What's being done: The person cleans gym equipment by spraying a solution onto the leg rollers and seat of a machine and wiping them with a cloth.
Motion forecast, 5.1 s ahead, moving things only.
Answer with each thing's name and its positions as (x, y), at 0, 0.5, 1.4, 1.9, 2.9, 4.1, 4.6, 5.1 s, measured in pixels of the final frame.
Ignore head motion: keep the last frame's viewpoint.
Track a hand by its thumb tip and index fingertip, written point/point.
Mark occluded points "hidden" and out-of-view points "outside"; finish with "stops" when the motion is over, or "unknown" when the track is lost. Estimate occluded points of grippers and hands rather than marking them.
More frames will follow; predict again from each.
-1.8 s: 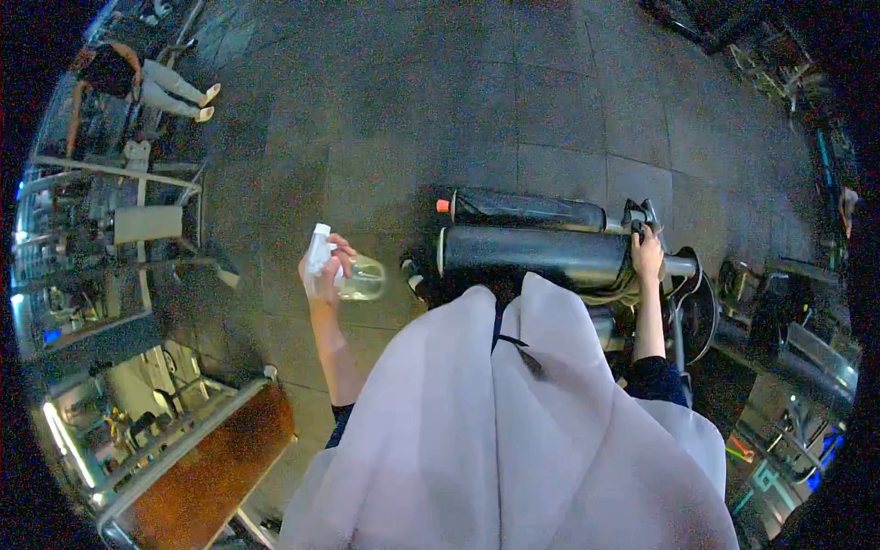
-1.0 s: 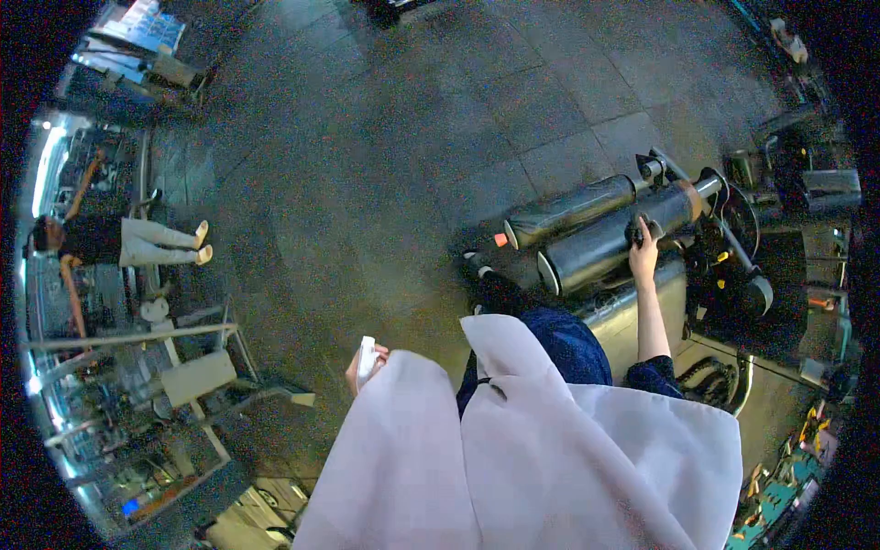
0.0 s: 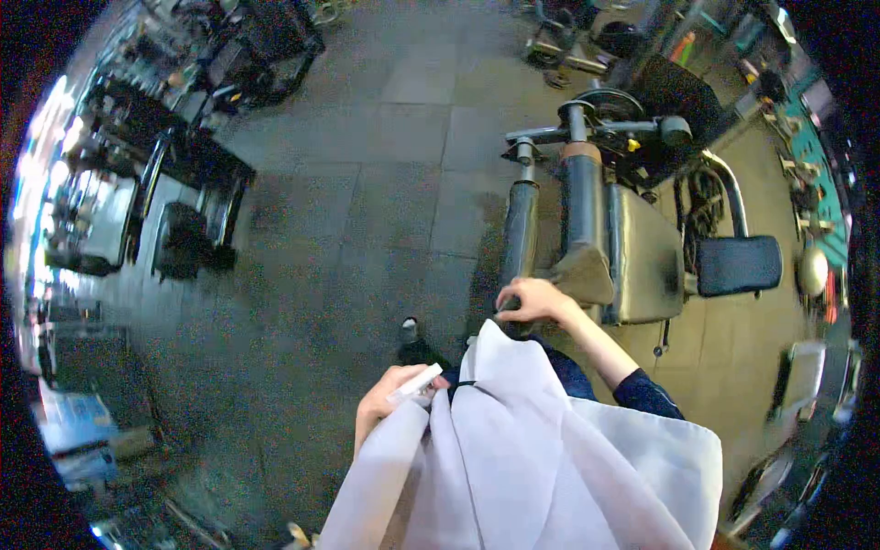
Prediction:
clear spray bottle with white trigger: (417, 385) (316, 357) (376, 191) (449, 107) (471, 46) (477, 206) (478, 204) (470, 236)
dark grey cleaning cloth: (557, 286) (365, 297) (456, 159) (470, 187) (495, 240) (524, 245) (505, 193) (493, 228)
left hand: (435, 398)/(437, 385) (306, 366)/(320, 359) (382, 193)/(383, 199) (452, 112)/(455, 110) (483, 49)/(484, 55) (485, 207)/(494, 213) (486, 199)/(496, 204) (460, 241)/(478, 235)
right hand: (502, 320)/(501, 303) (355, 350)/(372, 347) (396, 202)/(414, 208) (475, 80)/(465, 79) (515, 247)/(519, 251) (516, 246)/(521, 248) (468, 203)/(484, 207) (472, 229)/(486, 251)

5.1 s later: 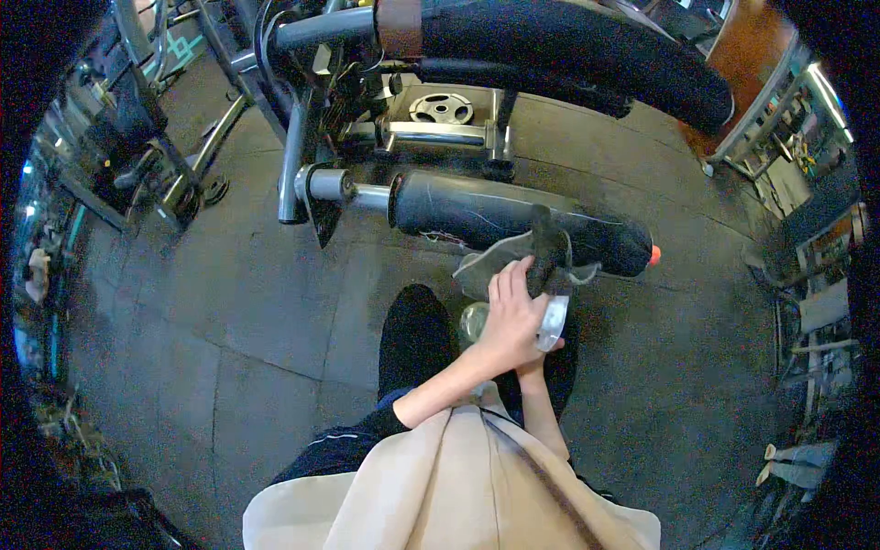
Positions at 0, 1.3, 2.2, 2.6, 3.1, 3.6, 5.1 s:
clear spray bottle with white trigger: (512, 324) (467, 310) (577, 327) (510, 311) (465, 305) (480, 334) (478, 340)
dark grey cleaning cloth: (529, 258) (343, 332) (342, 320) (350, 330) (328, 329) (337, 326) (446, 244)
left hand: (558, 341)/(549, 293) (306, 317)/(330, 300) (301, 321)/(322, 300) (298, 329)/(317, 305) (288, 329)/(307, 310) (298, 332)/(316, 309) (359, 209)/(355, 205)
right hand: (499, 320)/(544, 289) (457, 295)/(466, 275) (588, 307)/(611, 284) (502, 289)/(515, 267) (453, 299)/(464, 276) (465, 331)/(497, 313) (525, 266)/(513, 208)

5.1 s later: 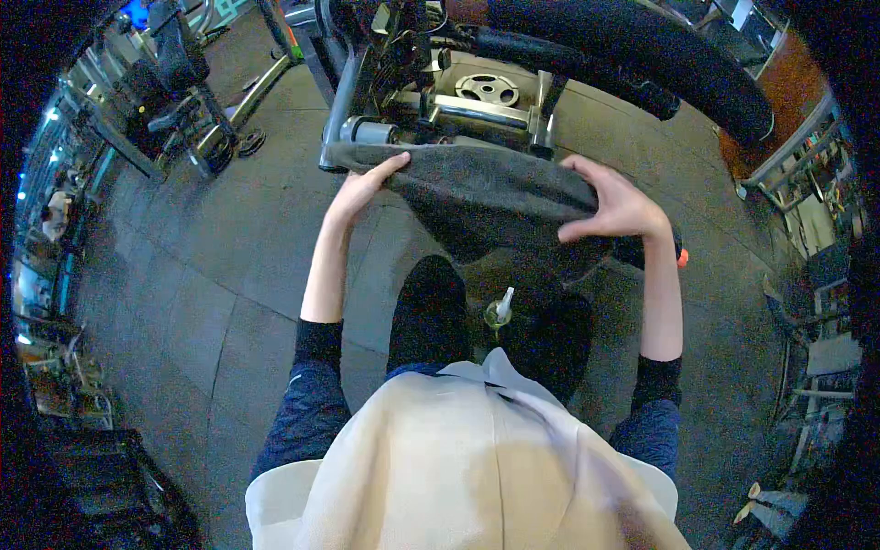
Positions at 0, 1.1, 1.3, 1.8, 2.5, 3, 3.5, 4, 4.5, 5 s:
dark grey cleaning cloth: (488, 203) (477, 217) (496, 243) (499, 240) (523, 238) (484, 235) (515, 155) (534, 185) (547, 188) (510, 174)
left hand: (406, 159)/(400, 158) (369, 198)/(378, 167) (360, 221)/(368, 193) (356, 223)/(350, 204) (527, 273)/(517, 212) (490, 286)/(477, 264) (526, 185)/(519, 146) (564, 185)/(546, 151) (565, 189)/(558, 164) (544, 181)/(535, 161)
right hand: (564, 234)/(558, 177) (604, 208)/(605, 170) (621, 228)/(618, 203) (648, 266)/(654, 252) (532, 248)/(529, 227) (494, 281)/(483, 233) (558, 176)/(596, 151) (518, 307)/(527, 295) (511, 296)/(518, 290) (514, 299)/(521, 293)

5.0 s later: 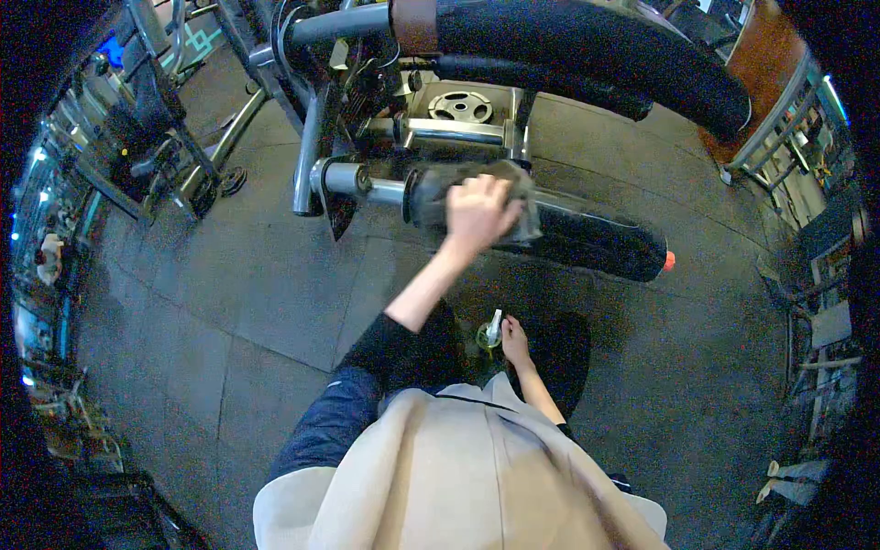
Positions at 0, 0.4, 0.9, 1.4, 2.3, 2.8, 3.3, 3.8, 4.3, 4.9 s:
dark grey cleaning cloth: (481, 202) (482, 207) (469, 196) (443, 192) (509, 217) (460, 190) (525, 212) (425, 171) (523, 206) (498, 198)
left hand: (517, 206)/(506, 185) (502, 205)/(490, 187) (493, 197)/(480, 186) (454, 199)/(446, 177) (520, 235)/(530, 211) (480, 200)/(467, 176) (524, 225)/(537, 211) (427, 184)/(418, 161) (528, 224)/(536, 210) (508, 202)/(507, 197)
right hand: (503, 321)/(509, 314) (477, 339)/(488, 323) (477, 342)/(489, 321) (478, 337)/(496, 322) (481, 346)/(492, 320) (484, 339)/(502, 317) (480, 340)/(493, 327) (478, 334)/(487, 320) (476, 332)/(486, 317) (478, 335)/(482, 323)

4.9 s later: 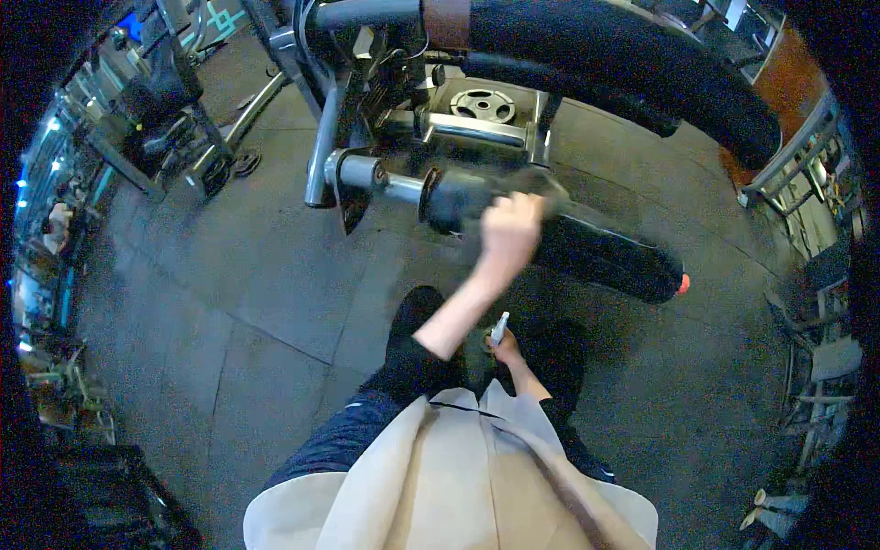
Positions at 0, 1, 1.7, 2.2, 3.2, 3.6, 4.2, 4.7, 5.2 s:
dark grey cleaning cloth: (518, 206) (484, 195) (441, 192) (560, 229) (536, 219) (453, 189) (452, 190) (545, 326) (407, 193)
left hand: (528, 211)/(529, 206) (502, 221)/(509, 200) (431, 205)/(437, 176) (577, 247)/(589, 227) (552, 242)/(563, 219) (458, 216)/(469, 193) (466, 206)/(462, 184) (556, 326)/(558, 307) (436, 198)/(408, 189)

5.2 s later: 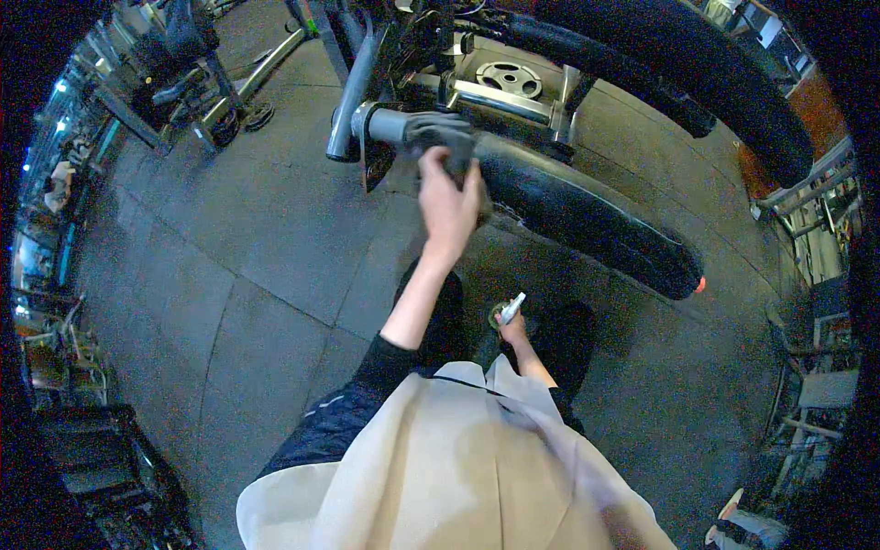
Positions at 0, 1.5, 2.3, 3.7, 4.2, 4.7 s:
clear spray bottle with white trigger: (506, 312) hidden (523, 316) (511, 319) (518, 311) (524, 222)
dark grey cleaning cloth: (444, 154) (575, 277) (626, 227) (702, 252) (699, 248) (624, 206)
left hand: (474, 163)/(445, 150) (578, 319)/(586, 288) (511, 158)/(509, 139) (498, 327)/(515, 302) (519, 313)/(519, 290) (523, 181)/(544, 171)
right hand: (493, 314)/(512, 297) (558, 314)/(559, 290) (610, 226)/(628, 195) (689, 267)/(701, 245) (687, 254)/(707, 245) (606, 216)/(631, 188)

